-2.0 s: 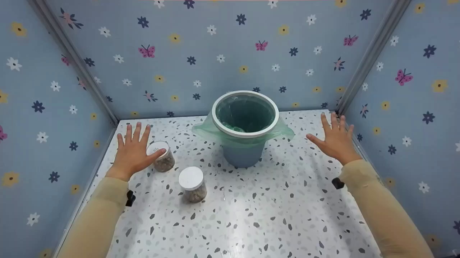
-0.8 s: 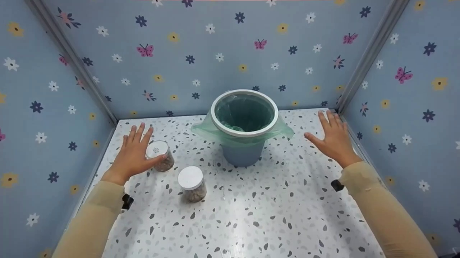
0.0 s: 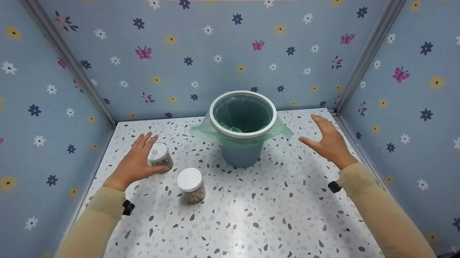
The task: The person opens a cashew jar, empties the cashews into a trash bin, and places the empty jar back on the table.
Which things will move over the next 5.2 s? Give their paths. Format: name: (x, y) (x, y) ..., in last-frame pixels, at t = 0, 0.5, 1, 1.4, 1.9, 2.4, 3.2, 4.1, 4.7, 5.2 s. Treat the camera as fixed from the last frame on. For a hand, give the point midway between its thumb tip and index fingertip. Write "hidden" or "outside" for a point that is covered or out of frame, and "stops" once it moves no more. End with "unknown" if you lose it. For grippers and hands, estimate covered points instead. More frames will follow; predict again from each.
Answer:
clear plastic cashew jar: (193, 192) (193, 192) (193, 192) (193, 192) (193, 192) (193, 192) (193, 192) (193, 192) (195, 185) (200, 183)
plain white jar lid: (190, 178) (190, 178) (190, 178) (190, 178) (190, 178) (190, 178) (189, 178) (190, 178) (193, 170) (199, 168)
left hand: (157, 148) (162, 155) (165, 162) (168, 168) (174, 175) (179, 178) (185, 182) (189, 182) (191, 175) (196, 174)
right hand: (301, 124) (296, 130) (292, 135) (290, 138) (287, 143) (284, 148) (273, 154) (269, 156) (267, 155) (264, 155)

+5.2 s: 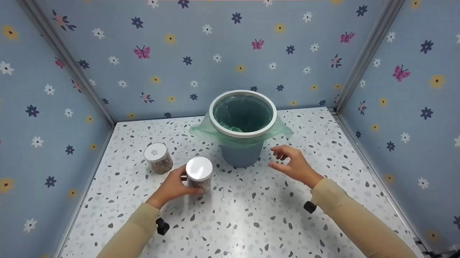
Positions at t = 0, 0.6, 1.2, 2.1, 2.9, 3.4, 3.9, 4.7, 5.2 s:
clear plastic cashew jar: (200, 183) (205, 182) (212, 181) (220, 179) (225, 178) (227, 177) (229, 179) (234, 178) (235, 178)
plain white jar lid: (199, 168) (206, 167) (213, 166) (225, 165) (233, 165) (239, 168) (243, 170) (248, 169) (249, 168)
left hand: (197, 174) (202, 173) (208, 173) (217, 173) (224, 172) (226, 175) (228, 178) (234, 177) (236, 177)
right hand: (264, 154) (261, 155) (259, 155) (251, 157) (241, 161) (236, 164) (234, 168) (238, 167) (240, 165)

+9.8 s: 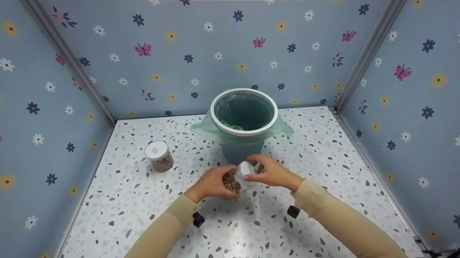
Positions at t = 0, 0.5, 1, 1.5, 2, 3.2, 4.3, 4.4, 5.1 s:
right hand: (240, 165) (241, 170) (242, 175) (239, 170) (239, 169) (239, 169) (242, 174) (241, 174) (239, 165)

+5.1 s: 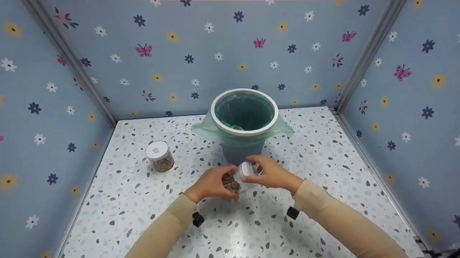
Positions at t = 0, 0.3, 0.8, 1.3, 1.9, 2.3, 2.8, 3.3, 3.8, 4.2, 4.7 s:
plain white jar lid: (247, 170) (247, 169) (248, 172) (249, 174) (257, 170) (263, 168) (269, 168) (274, 168) (281, 166) (286, 167) (291, 165)
right hand: (239, 165) (239, 167) (238, 172) (240, 173) (248, 168) (253, 167) (258, 166) (264, 165) (270, 164) (275, 163) (280, 162)

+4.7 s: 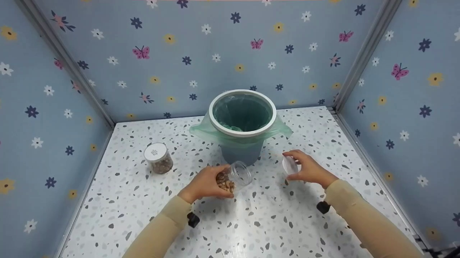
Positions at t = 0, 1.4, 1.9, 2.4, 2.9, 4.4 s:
clear plastic cashew jar: (234, 178) (234, 178) (233, 177) (233, 176) (232, 176) (228, 170)
plain white jar lid: (290, 166) (301, 168) (301, 170) (301, 173) stops
right hand: (279, 163) (291, 163) (292, 167) (292, 169) (292, 170) (291, 166)

